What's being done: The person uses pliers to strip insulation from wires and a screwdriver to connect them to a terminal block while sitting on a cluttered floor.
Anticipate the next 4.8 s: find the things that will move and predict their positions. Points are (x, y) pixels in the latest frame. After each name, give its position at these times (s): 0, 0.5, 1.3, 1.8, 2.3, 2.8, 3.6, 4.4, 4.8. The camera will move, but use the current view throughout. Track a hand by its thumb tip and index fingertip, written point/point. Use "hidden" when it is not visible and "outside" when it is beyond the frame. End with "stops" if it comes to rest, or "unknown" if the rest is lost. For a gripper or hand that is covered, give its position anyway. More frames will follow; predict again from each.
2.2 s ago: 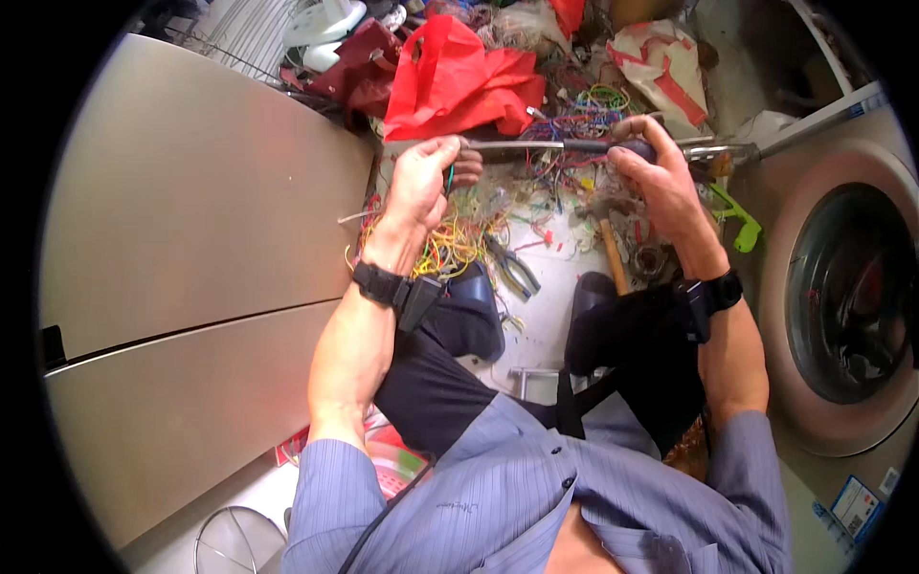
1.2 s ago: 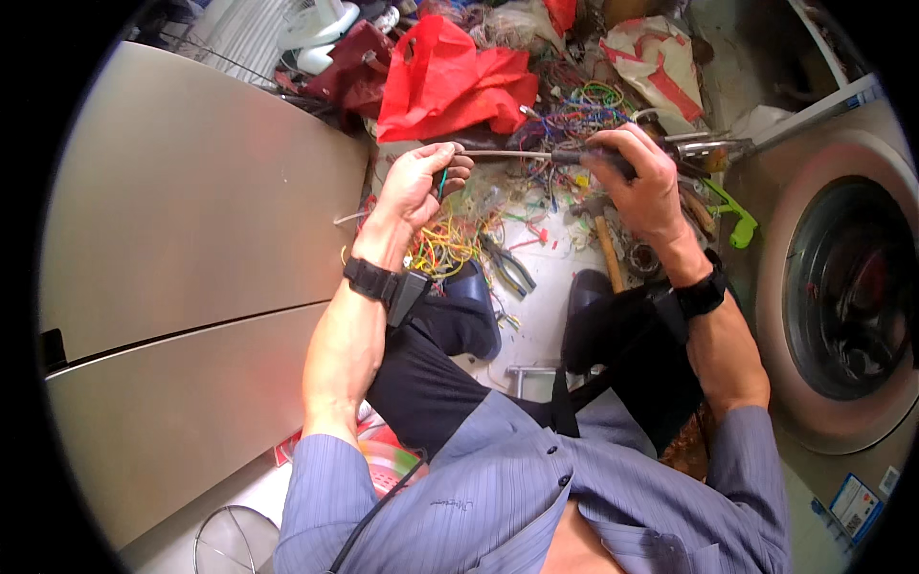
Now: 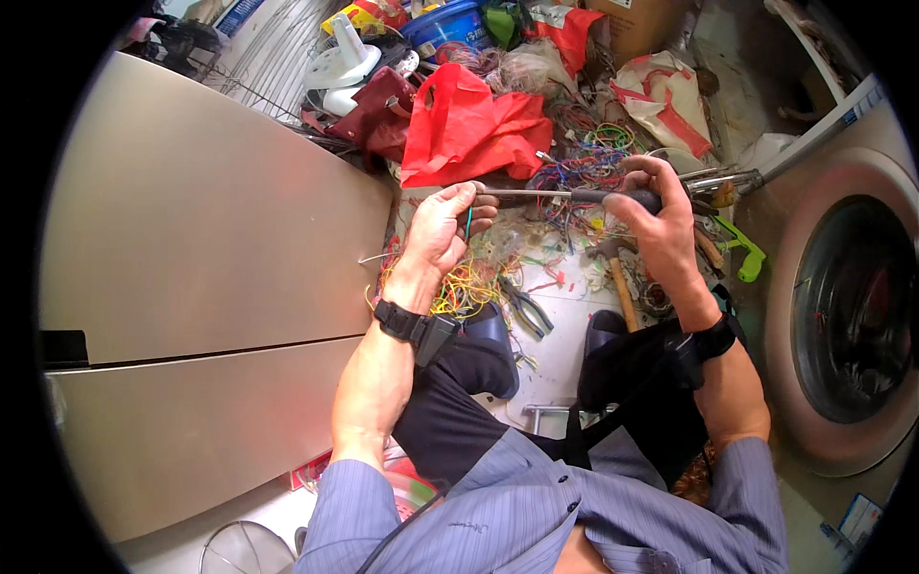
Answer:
long screwdriver with black handle: (569, 194) (564, 198) (563, 233) (566, 226) (566, 221) (561, 218) (561, 209) (561, 192) (565, 193)
right hand: (610, 195)/(623, 164) (610, 192)/(612, 207) (586, 252)/(595, 267) (587, 231)/(592, 227) (582, 233)/(591, 219) (607, 197)/(606, 231) (597, 208)/(611, 206) (622, 181)/(613, 186) (609, 198)/(622, 184)

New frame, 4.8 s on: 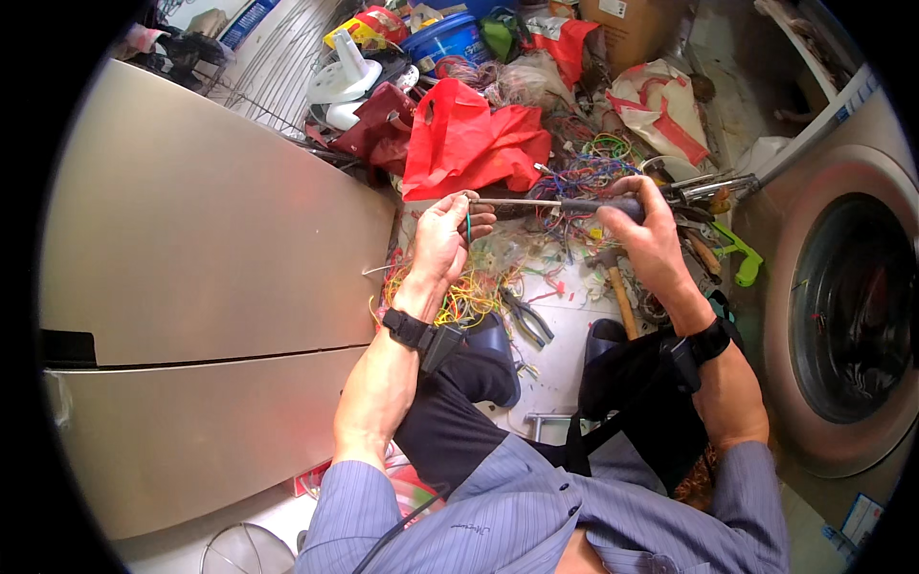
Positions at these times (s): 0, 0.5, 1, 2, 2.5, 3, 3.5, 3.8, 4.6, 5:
long screwdriver with black handle: (559, 204) (564, 200) (573, 202) (619, 191) (647, 188) (673, 193) hidden hidden hidden hidden
short green wire with metal terminal: (468, 224) (472, 224) (484, 225) (523, 210) (542, 214) (570, 217) (610, 215) (615, 214) (595, 223) (613, 228)
left hand: (462, 195)/(477, 195) (466, 196)/(479, 195) (475, 194)/(489, 195) (520, 182)/(534, 183) (549, 189)/(561, 192) (575, 189)/(588, 192) (608, 190)/(626, 189) (613, 194)/(626, 190) (602, 200)/(612, 197) (605, 201)/(618, 200)
right hand: (601, 207)/(614, 193) (608, 194)/(607, 197) (619, 190)/(621, 179) (667, 173)/(662, 165) (690, 167)/(689, 147) (725, 174)/(724, 155) (638, 196)/(636, 194) (632, 200)/(628, 204) (695, 235)/(696, 228) (652, 217)/(655, 213)

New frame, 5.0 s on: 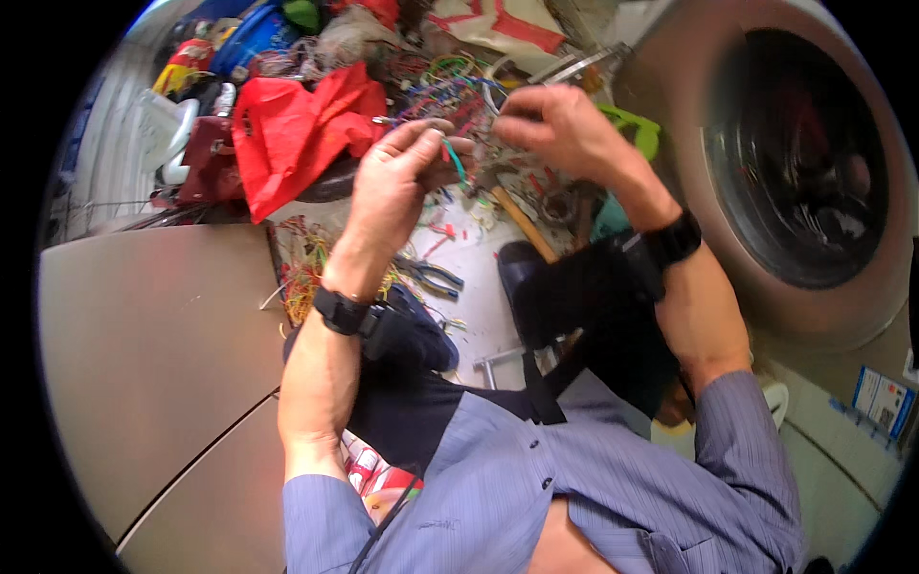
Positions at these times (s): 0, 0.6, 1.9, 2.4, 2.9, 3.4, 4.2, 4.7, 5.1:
short green wire with metal terminal: (455, 158) (427, 154) (368, 194) (366, 202) (363, 210) (363, 213) (360, 215) (368, 209) (370, 211)
left hand: (432, 132)/(450, 124) (409, 153)/(419, 134) (367, 203)/(364, 183) (360, 210)/(366, 193) (357, 219)/(360, 196) (358, 224)/(356, 199) (362, 228)/(339, 196) (369, 224)/(362, 198) (361, 225)/(364, 203)
right hand: (498, 126)/(503, 119) (433, 166)/(444, 157) (374, 192)/(379, 183) (370, 186)/(375, 197) (373, 212)/(373, 202) (378, 214)/(371, 205) (375, 219)/(371, 208) (378, 208)/(382, 210) (379, 211)/(383, 220)

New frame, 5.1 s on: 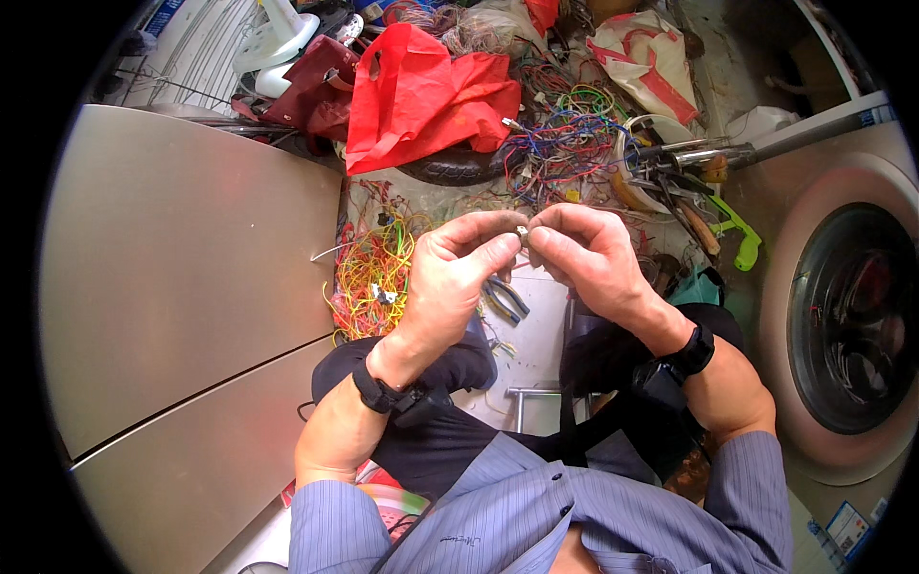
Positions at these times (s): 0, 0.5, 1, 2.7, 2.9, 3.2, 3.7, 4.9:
long screwdriver with black handle: (570, 304) hidden hidden (618, 225) (656, 239) (709, 252) hidden (711, 187)
left hand: (511, 244)/(517, 220) (513, 242)/(515, 232) (521, 256)/(520, 244) (575, 248)/(572, 247) (631, 277)/(630, 271) (691, 297)/(686, 290) (651, 271)/(647, 271) (560, 263)/(560, 257)
right hand: (535, 238)/(528, 246) (533, 244)/(535, 234) (541, 250)/(544, 242) (538, 173)/(545, 189) (605, 176)/(614, 198) (704, 207)/(700, 217) (729, 184)/(726, 186) (742, 157)/(728, 169)

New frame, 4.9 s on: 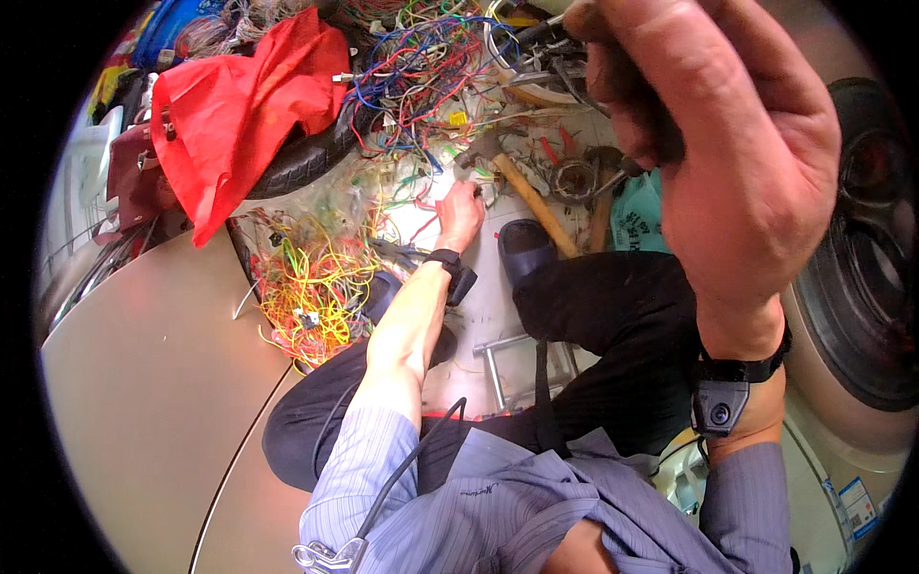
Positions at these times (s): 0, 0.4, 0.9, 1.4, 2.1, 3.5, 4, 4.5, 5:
long screwdriver with black handle: (592, 103) (541, 162) (467, 255) (442, 229) (452, 215) (418, 254) (332, 230) (325, 262) (346, 294)
short green wire with metal terminal: hidden (436, 175) (356, 306) (334, 327) (330, 333) (312, 345) (233, 357) (212, 366) (208, 337)
left hand: (477, 196)/(474, 189) (445, 179)/(448, 163) (336, 285)/(348, 248) (306, 310)/(313, 279) (301, 321)/(298, 287) (283, 325)/(277, 297) (213, 344)/(200, 326) (190, 361)/(185, 334) (196, 348)/(199, 323)
right hand: outside/(633, 38) (444, 19)/(448, 13) unknown

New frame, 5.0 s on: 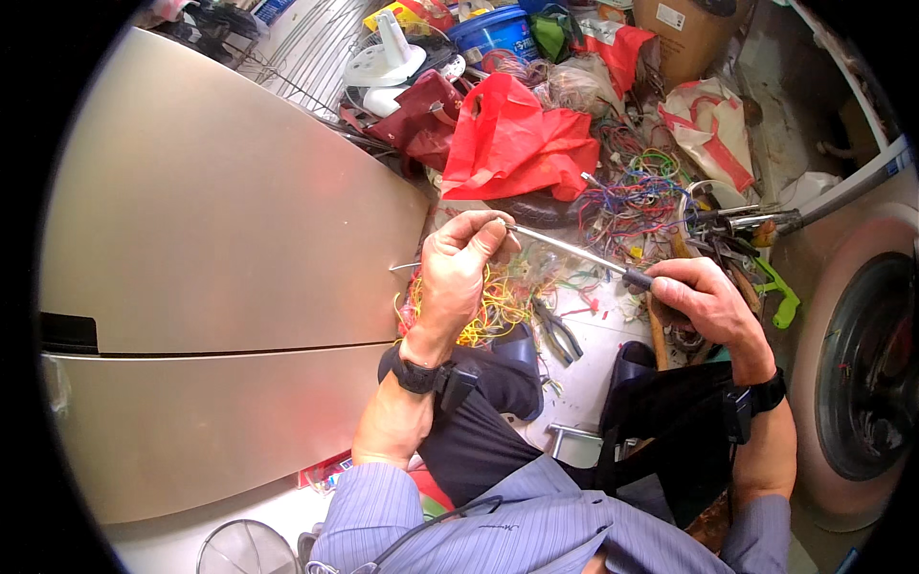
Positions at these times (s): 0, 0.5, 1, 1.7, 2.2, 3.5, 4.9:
long screwdriver with black handle: (616, 268) (607, 272) (621, 264) (607, 233) (617, 212) (658, 203) (678, 193)
short green wire with metal terminal: (508, 230) (502, 233) (522, 227) (582, 292) (583, 276) (624, 241) (639, 247)
pliers with dark and yellow handles: (554, 330) (554, 330) (554, 330) (554, 330) (554, 330) (550, 333) (614, 278)
left hand: (497, 226)/(506, 219) (494, 225)/(503, 223) (515, 221)/(526, 219) (601, 263)/(606, 252) (590, 244)/(607, 229) (552, 340)/(547, 342) (597, 312)/(620, 281)
right hand: (655, 287)/(646, 292) (640, 294)/(638, 280) (637, 288)/(643, 286) (600, 270)/(599, 271) (602, 240)/(599, 248) (641, 222)/(641, 220) (662, 228)/(658, 232)

